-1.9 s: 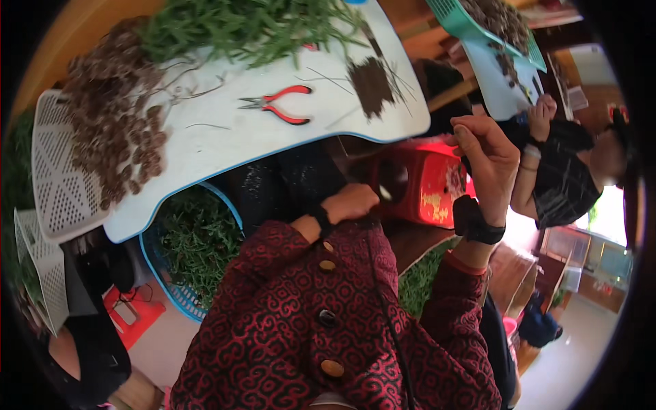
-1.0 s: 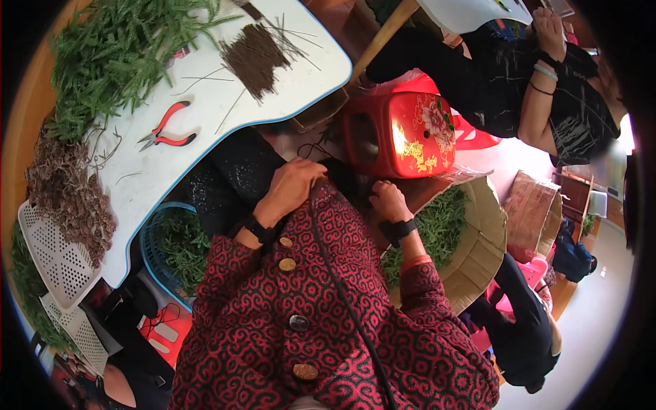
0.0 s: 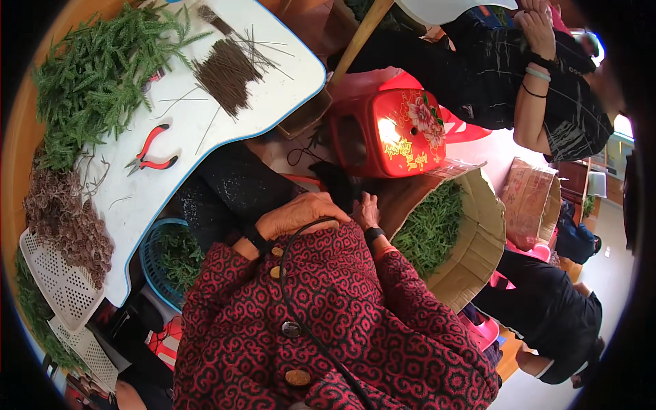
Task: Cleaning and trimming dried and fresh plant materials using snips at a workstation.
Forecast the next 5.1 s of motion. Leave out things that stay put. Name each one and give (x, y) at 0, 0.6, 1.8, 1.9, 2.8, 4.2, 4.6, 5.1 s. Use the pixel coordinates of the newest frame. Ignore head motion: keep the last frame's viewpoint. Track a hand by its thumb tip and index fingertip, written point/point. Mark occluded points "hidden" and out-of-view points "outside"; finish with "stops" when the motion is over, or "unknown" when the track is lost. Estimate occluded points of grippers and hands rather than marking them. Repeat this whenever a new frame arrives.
left hand: (336, 229)/(348, 219) (324, 235)/(330, 219) (316, 221)/(315, 207) (316, 220)/(316, 208) (316, 207)/(319, 198) (159, 232)/(156, 228) (178, 220)/(174, 215) (183, 220)/(180, 214)
right hand: (352, 203)/(362, 193) (377, 202)/(369, 208) (341, 221)/(344, 217) (342, 225)/(344, 221) (369, 179)/(365, 173) (223, 91)/(224, 84) (233, 77)/(240, 73) (226, 66)/(235, 65)

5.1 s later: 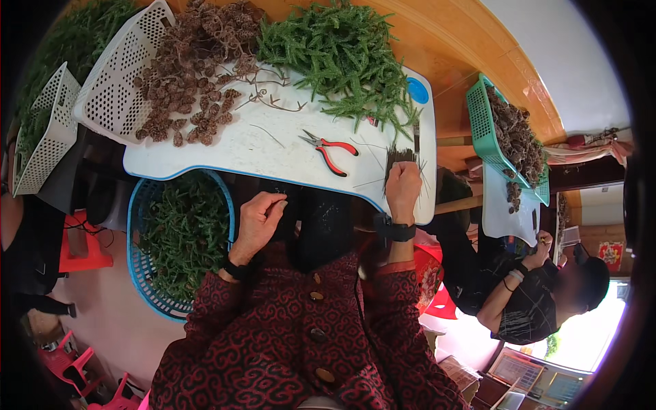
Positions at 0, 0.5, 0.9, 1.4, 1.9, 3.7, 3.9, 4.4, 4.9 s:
thin brown wire: (369, 182) (369, 182) (369, 182) (369, 182) (369, 182) (311, 198) (309, 188) (309, 192) (320, 189)
small brown pine cone: (206, 138) (206, 138) (206, 138) (206, 138) (206, 138) (206, 138) (218, 143) (249, 154) (286, 169)
left hand: (283, 203)/(285, 197) (283, 206)/(284, 200) (285, 207)/(287, 200) (284, 207)/(285, 201) (281, 210)/(282, 204) (264, 159)/(264, 153) (232, 127)/(231, 116) (234, 128)/(234, 119) (278, 168)/(291, 153)
right hand: (396, 164)/(398, 168) (391, 163)/(393, 160) (396, 166)/(398, 163) (372, 167)/(378, 159) (383, 170)/(387, 175) (312, 207)/(312, 207) (314, 203)/(313, 204) (316, 207)/(314, 204) (323, 204)/(322, 201)

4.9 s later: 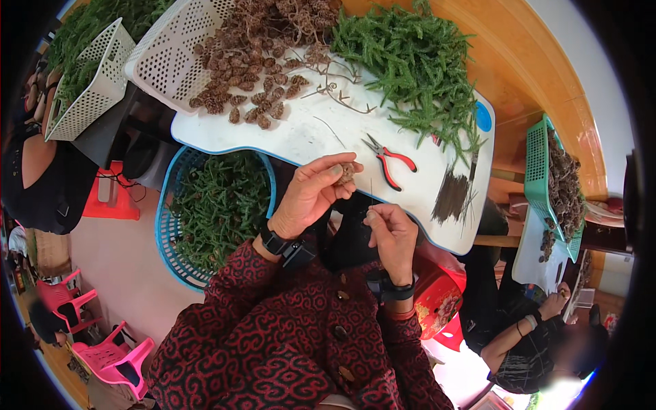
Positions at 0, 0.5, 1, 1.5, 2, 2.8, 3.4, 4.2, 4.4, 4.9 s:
thin brown wire: (371, 197) (376, 200) (370, 203) (356, 216) (362, 212) (366, 212) (368, 213) (368, 216) (368, 216) (359, 212)
small brown pine cone: (345, 172) (355, 193) (353, 196) (350, 198) (354, 199) (359, 204) (361, 208) (363, 211) (362, 214) (359, 210)
left hand: (337, 168)/(352, 156) (350, 193)/(363, 178) (346, 195)/(359, 185) (348, 196)/(358, 187) (353, 200)/(361, 188) (352, 202)/(365, 189) (354, 208)/(366, 194) (351, 202)/(364, 197) (354, 203)/(363, 200) (352, 200)/(358, 198)
right hand: (372, 213)/(370, 210) (375, 220)/(373, 215) (372, 221)/(371, 216) (363, 226)/(364, 219) (367, 223)/(368, 217) (371, 222)/(372, 214) (373, 221)/(376, 214) (371, 221)/(374, 211) (372, 222)/(374, 212) (366, 223)/(367, 219)

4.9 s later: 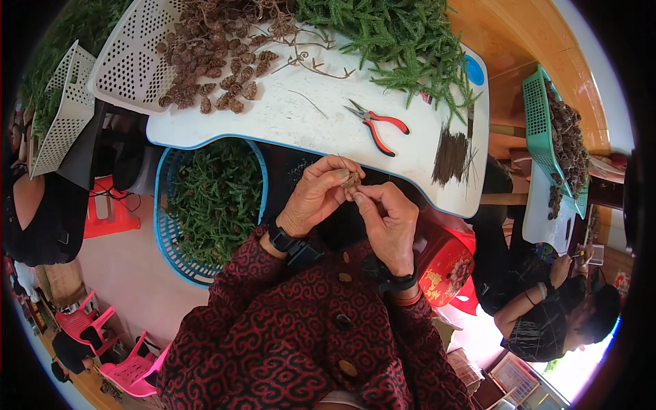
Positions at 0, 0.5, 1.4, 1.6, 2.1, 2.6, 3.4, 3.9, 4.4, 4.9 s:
thin brown wire: (353, 184) (349, 173) (362, 186) (363, 189) (359, 191) (365, 189) (366, 190) (366, 191) (363, 193) (361, 185)
small brown pine cone: (351, 182) (354, 180) (354, 186) (355, 189) (350, 186) (356, 186) (355, 188) (353, 192) stops
left hand: (342, 173)/(348, 170) (343, 172)/(349, 167) (343, 176)/(356, 170) (343, 178)/(357, 173) (338, 176)/(352, 170) (345, 179)/(362, 168) (344, 178)/(355, 175) (343, 181)/(353, 181) (345, 186)/(353, 190) (346, 184)/(353, 187)
right hand: (361, 195)/(362, 191) (360, 195)/(364, 193) (369, 193)/(370, 192) (370, 193)/(370, 193) (366, 199)/(369, 196) (371, 195)/(372, 195) (375, 194)/(375, 192) (377, 192)/(377, 190) (373, 190)/(373, 188) (375, 180)/(374, 169)

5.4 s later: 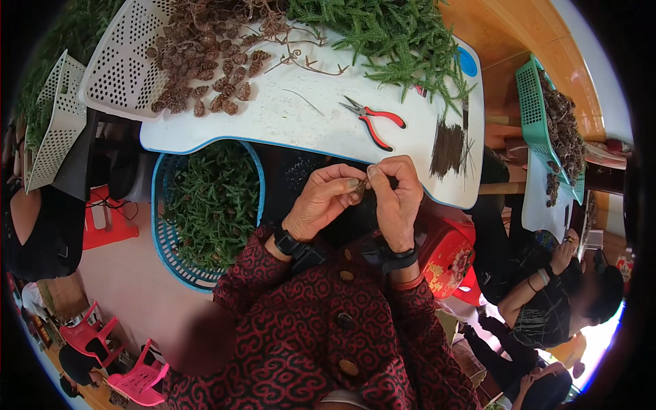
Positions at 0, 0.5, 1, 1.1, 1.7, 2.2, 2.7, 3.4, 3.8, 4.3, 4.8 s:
small brown pine cone: (359, 187) (345, 181) (350, 187) (350, 189) (347, 188) (345, 191) (350, 192) (362, 183) (358, 179) (362, 182) (361, 190)
left hand: (351, 180)/(360, 176) (338, 176)/(346, 172) (342, 179)/(350, 178) (343, 181)/(350, 179) (341, 181)/(346, 173) (341, 181)/(344, 173) (346, 180)/(351, 172) (366, 183)/(365, 172) (364, 184)/(364, 172) (356, 175)/(364, 165) (357, 178)/(365, 166)
right hand: (375, 171)/(378, 176) (387, 174)/(387, 175) (371, 174)/(364, 172) (368, 175)/(364, 175) (365, 178)/(364, 180) (357, 187)/(355, 182) (368, 186)/(362, 179) (377, 176)/(380, 175) (380, 181)/(382, 173) (387, 185)/(391, 161) (375, 185)/(387, 155)

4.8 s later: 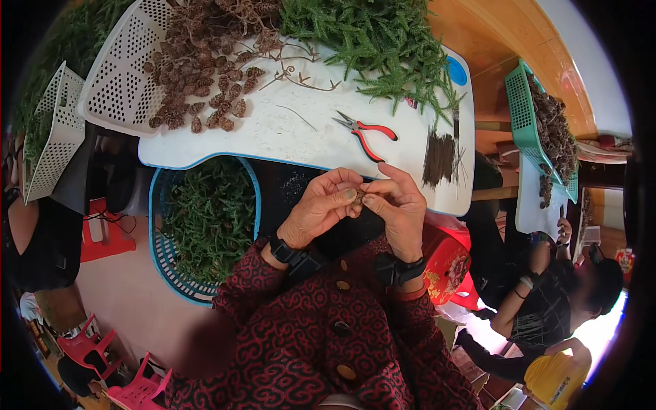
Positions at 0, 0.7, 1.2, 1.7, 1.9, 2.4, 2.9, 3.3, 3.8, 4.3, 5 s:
small brown pine cone: (355, 202) (357, 195) (369, 185) (373, 180) (371, 176) (367, 178) (370, 178) (370, 182) (372, 180) (366, 182) (389, 178)
green fir sprig: hidden hidden hidden hidden hidden hidden hidden (367, 57) (337, 61) (323, 78) (360, 149)
left hand: (350, 191)/(358, 179) (356, 189)/(357, 176) (364, 182)/(370, 175) (319, 120)/(318, 113) (267, 93)/(269, 86) (343, 82)/(344, 70) (341, 74)/(341, 61) (356, 72)/(360, 65) (331, 54)/(327, 57) (308, 72)/(316, 68) (339, 131)/(348, 129)
right hand: (368, 197)/(380, 167) (370, 190)/(387, 176) (378, 181)/(393, 175) (384, 180)/(400, 171) (385, 175)/(401, 166) (381, 176)/(397, 169) (383, 177)/(398, 170) (383, 181)/(397, 174) (384, 180)/(398, 172) (380, 181)/(396, 171) (403, 174)/(421, 164)

